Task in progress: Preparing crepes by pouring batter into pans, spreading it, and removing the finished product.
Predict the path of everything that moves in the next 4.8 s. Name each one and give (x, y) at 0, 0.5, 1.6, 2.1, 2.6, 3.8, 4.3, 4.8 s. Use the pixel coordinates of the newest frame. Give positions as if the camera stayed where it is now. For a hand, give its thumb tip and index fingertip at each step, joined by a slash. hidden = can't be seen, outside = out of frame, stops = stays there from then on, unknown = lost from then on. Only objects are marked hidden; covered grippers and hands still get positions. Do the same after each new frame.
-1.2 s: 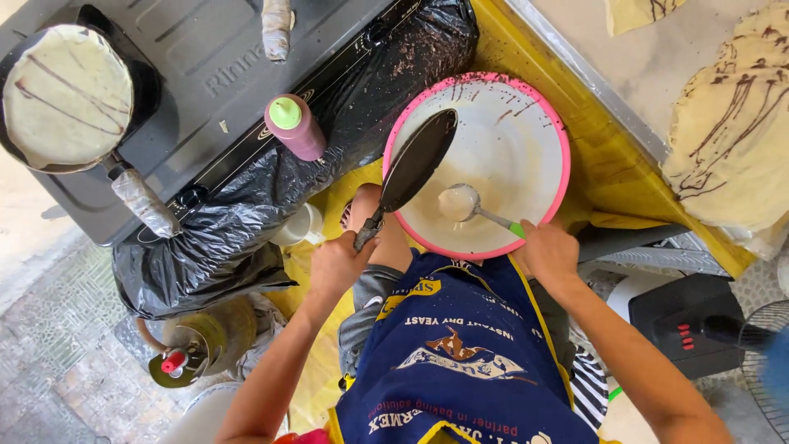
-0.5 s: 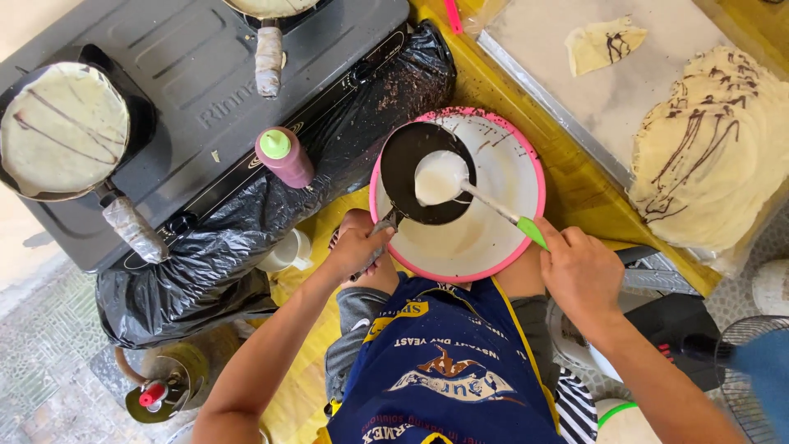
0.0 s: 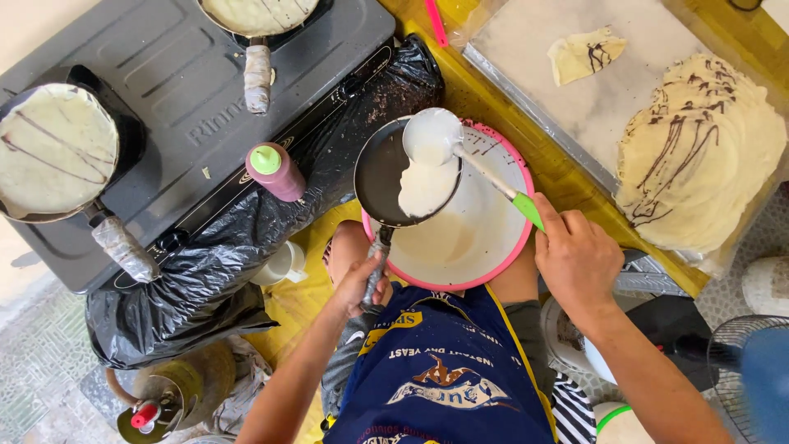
small black frying pan with wrapped handle: (407, 173) (462, 170) (471, 180) (450, 172) (450, 196) (405, 141) (51, 157) (75, 169)
metal ladle with green handle: (481, 168) (490, 200) (516, 230) (522, 221) (481, 270) (474, 273) stops
small black frying pan with wrapped handle: (55, 152) (55, 152) (55, 152) (55, 152) (55, 152) outside (222, 22) (572, 177)
left hand: (377, 251)/(386, 273) (428, 234)/(429, 259) (426, 261)/(420, 277) (410, 251)/(403, 266) (394, 249)/(369, 253) (303, 229)/(309, 242) (115, 226)/(144, 240) unknown
right hand: (551, 219)/(535, 196) (557, 249)/(544, 227) (589, 295)/(578, 265) (568, 289)/(580, 263) (508, 291)/(496, 276) (36, 216)/(54, 234) (332, 147)/(347, 189) (596, 297)/(572, 263)

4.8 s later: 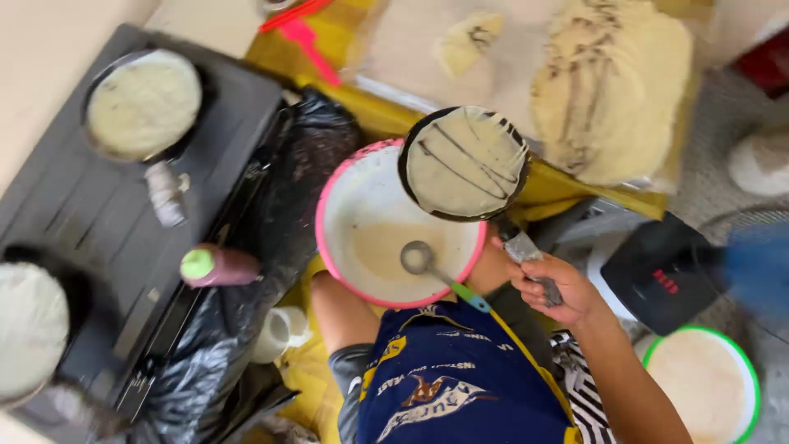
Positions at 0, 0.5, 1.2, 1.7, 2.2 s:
small black frying pan with wrapped handle: (465, 163) (604, 112) (188, 230) (108, 380) (357, 244)
squeeze bottle of chocolate sauce with green cap: (222, 266) (222, 266) (225, 262) (228, 259) (422, 227)
right hand: (528, 269)/(499, 242) (632, 206)/(647, 171) (345, 294)/(334, 308) (213, 290)/(210, 245) (394, 255)/(397, 209)

